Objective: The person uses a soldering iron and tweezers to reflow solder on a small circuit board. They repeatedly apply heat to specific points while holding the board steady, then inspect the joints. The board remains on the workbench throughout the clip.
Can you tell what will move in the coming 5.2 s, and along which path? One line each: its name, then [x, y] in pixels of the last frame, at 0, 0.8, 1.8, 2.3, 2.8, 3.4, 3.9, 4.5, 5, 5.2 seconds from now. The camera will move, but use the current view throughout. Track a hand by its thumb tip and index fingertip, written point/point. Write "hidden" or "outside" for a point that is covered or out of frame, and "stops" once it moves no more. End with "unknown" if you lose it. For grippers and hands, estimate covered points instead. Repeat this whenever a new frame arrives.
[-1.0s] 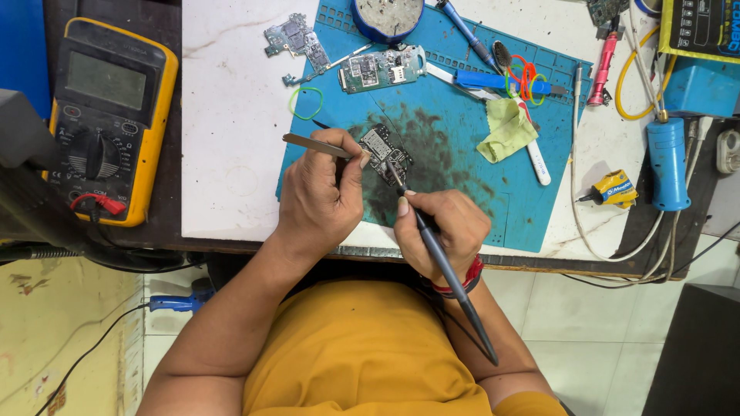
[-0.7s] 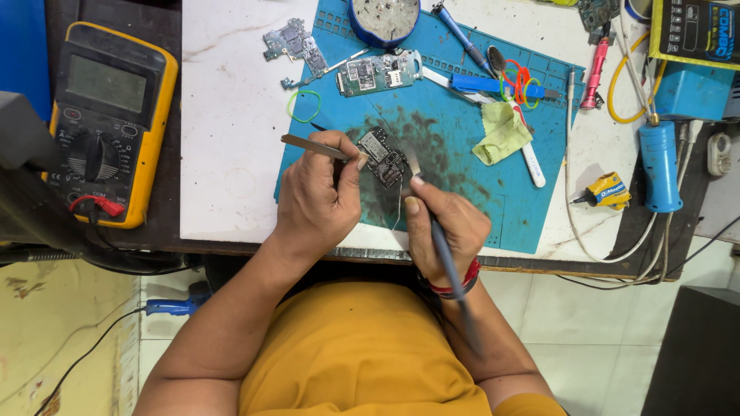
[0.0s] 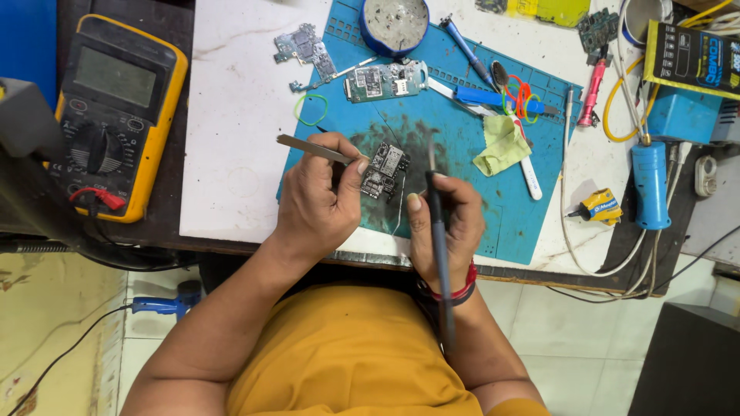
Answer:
dark blue soldering iron: [439, 240] [456, 244] [451, 245] [449, 248] stops
right hand: [412, 198]/[433, 181] [406, 201]/[413, 200] [402, 201]/[409, 201] stops

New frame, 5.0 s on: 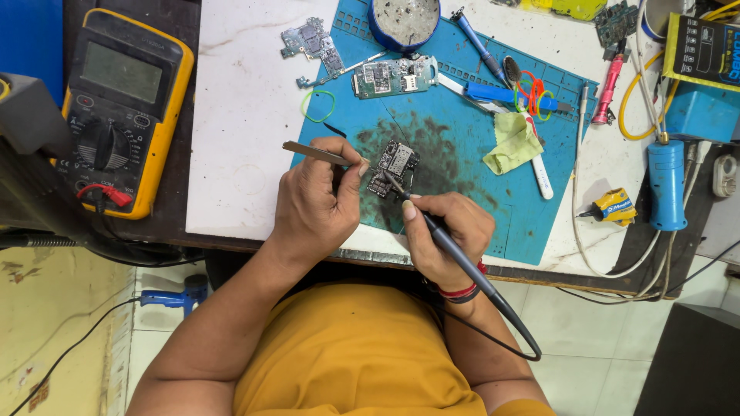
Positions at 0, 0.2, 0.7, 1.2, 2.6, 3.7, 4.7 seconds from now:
dark blue soldering iron: [456, 252] [456, 252] [454, 253] [414, 242] [450, 264] [445, 266] [444, 264]
small black circuit board: [393, 169] [393, 169] [393, 169] [391, 178] [373, 169] stops
right hand: [409, 202]/[417, 204] [408, 203]/[415, 203] [406, 205]/[414, 204] [400, 198]/[405, 179] [405, 218]/[410, 213] stops

